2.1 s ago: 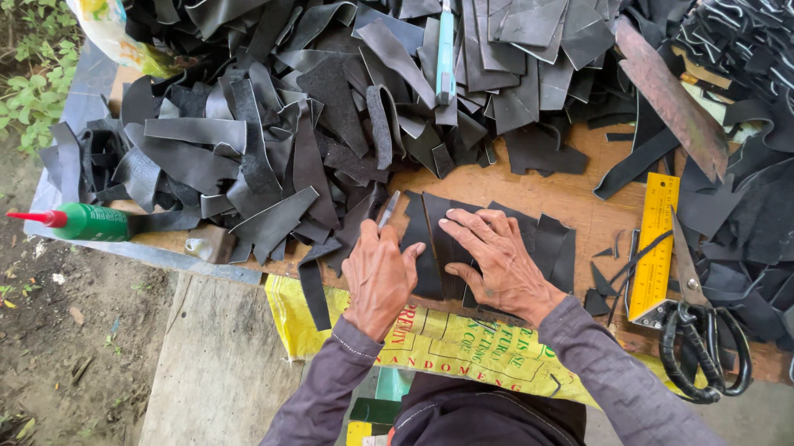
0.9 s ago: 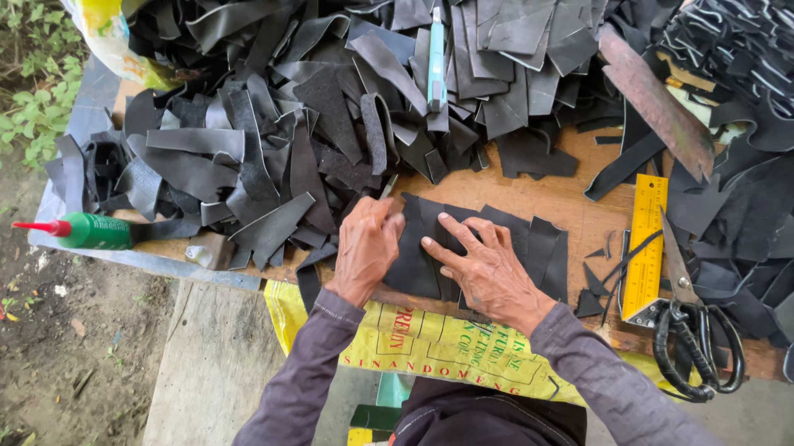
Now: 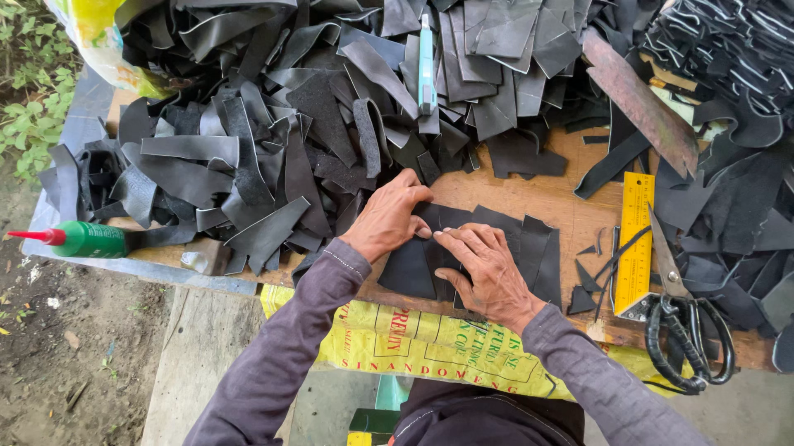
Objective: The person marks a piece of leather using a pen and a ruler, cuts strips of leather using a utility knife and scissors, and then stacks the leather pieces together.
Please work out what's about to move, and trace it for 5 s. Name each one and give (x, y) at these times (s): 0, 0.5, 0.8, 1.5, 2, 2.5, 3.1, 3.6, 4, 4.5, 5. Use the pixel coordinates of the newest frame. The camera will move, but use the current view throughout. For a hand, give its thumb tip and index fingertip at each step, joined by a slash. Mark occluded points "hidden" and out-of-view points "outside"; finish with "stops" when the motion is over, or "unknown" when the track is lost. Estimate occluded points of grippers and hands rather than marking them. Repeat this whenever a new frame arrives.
left hand: (425, 230)/(429, 199) (414, 214)/(422, 188) (415, 211)/(421, 190) (425, 214)/(427, 195) (426, 216)/(424, 200) (433, 213)/(430, 200) (436, 209)/(430, 192) (433, 206)/(428, 186) (403, 225)/(408, 183) (413, 236)/(395, 210) (415, 222)/(395, 212)
right hand: (441, 275)/(439, 239) (441, 276)/(439, 244) (442, 274)/(432, 241) (447, 247)/(442, 231) (440, 240)/(457, 207) (437, 242)/(451, 205) (437, 241)/(450, 204) (440, 221)/(451, 208) (439, 221)/(445, 202) (427, 220)/(430, 197) (428, 222)/(431, 198)

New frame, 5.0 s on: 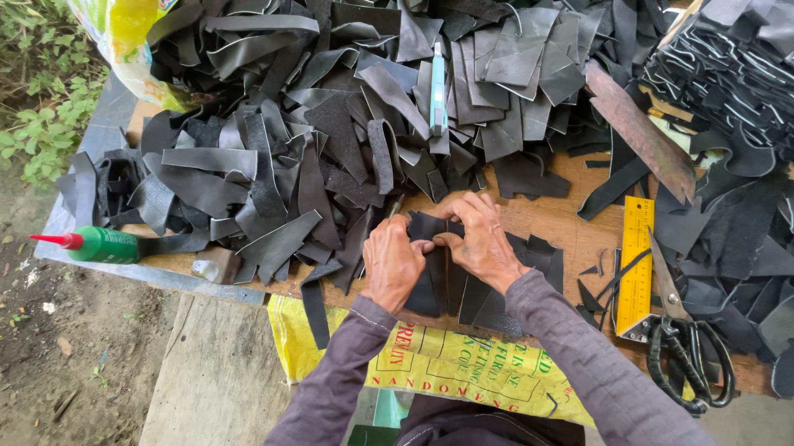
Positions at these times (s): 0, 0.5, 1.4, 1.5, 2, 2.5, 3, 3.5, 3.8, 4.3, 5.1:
black leather wedge pieces: (429, 273) (434, 267) (438, 264) (436, 263) (441, 252) (533, 220) (699, 108) outside (768, 47) (775, 49) (791, 34)
narrow black leather strip: (455, 282) (458, 272) (462, 268) (460, 266) (487, 257) (578, 236) outside outside outside outside outside
left hand: (426, 241)/(407, 230) (427, 240)/(409, 222) (426, 237)/(412, 218) (428, 234)/(411, 212) (450, 225)/(435, 201) (558, 190)/(536, 157) (756, 66)/(736, 37) outside outside outside outside
right hand: (439, 241)/(443, 218) (447, 229)/(457, 215) (443, 218)/(448, 207) (444, 217)/(446, 208) (474, 216)/(474, 203) (585, 185)/(592, 168) outside outside outside outside outside

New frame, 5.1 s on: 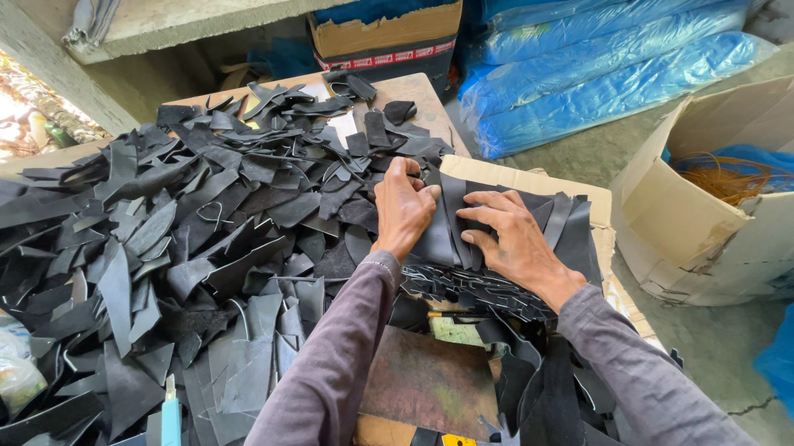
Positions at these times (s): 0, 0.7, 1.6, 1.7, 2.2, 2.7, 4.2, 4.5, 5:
black leather wedge pieces: (440, 227) (441, 230) (446, 235) (446, 235) (449, 234) (451, 239) outside stops
narrow black leather strip: (474, 228) (476, 249) stops
left hand: (437, 189)/(416, 171) (437, 202)/(430, 181) (444, 224)/(427, 188) (445, 226)/(428, 189) (445, 224)/(423, 193) (446, 226)/(423, 198) outside outside outside
right hand: (468, 237)/(460, 212) (472, 242)/(459, 215) (485, 257)/(461, 217) (485, 257)/(460, 217) (485, 256)/(455, 215) (486, 260)/(456, 220) outside outside outside

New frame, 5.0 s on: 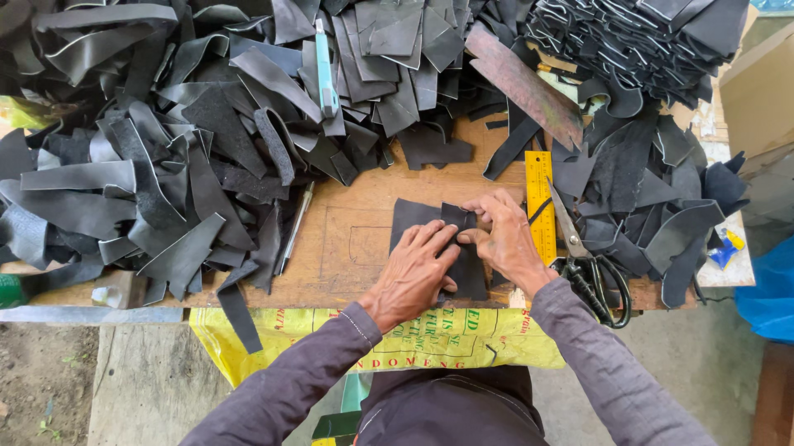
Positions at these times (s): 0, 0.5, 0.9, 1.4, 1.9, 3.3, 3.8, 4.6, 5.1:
broad black leather pieces: (419, 235) (419, 235) (425, 251) (430, 241) (437, 247) outside outside (690, 2) (686, 3)
pair of black leather strips: (466, 256) (469, 259) (464, 256) (462, 261) (467, 272) (712, 133) (706, 81) (678, 72) (677, 73)
left hand: (450, 282)/(455, 246) (449, 283)/(456, 252) (434, 260)/(405, 224) (424, 273)/(388, 244) (400, 248)/(379, 230) (628, 64)/(619, 73) (618, 68)/(606, 76) (620, 68)/(612, 75) (624, 64)/(618, 76)
right hand: (462, 237)/(466, 206) (461, 237)/(469, 211) (464, 222)/(468, 210) (465, 224)/(468, 214) (470, 239)/(469, 232) (778, 104)/(786, 92) (764, 30)/(763, 26) (713, 22)/(725, 22) (709, 25)/(721, 24)

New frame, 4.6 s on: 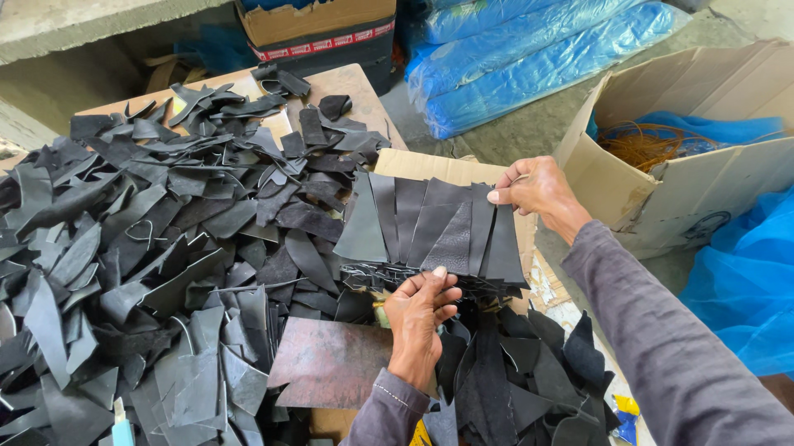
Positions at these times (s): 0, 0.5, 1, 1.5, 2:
left hand: (439, 271)/(438, 275) (439, 269)/(442, 276) (438, 269)/(440, 276) (462, 274)/(456, 278) (473, 278)/(476, 248)

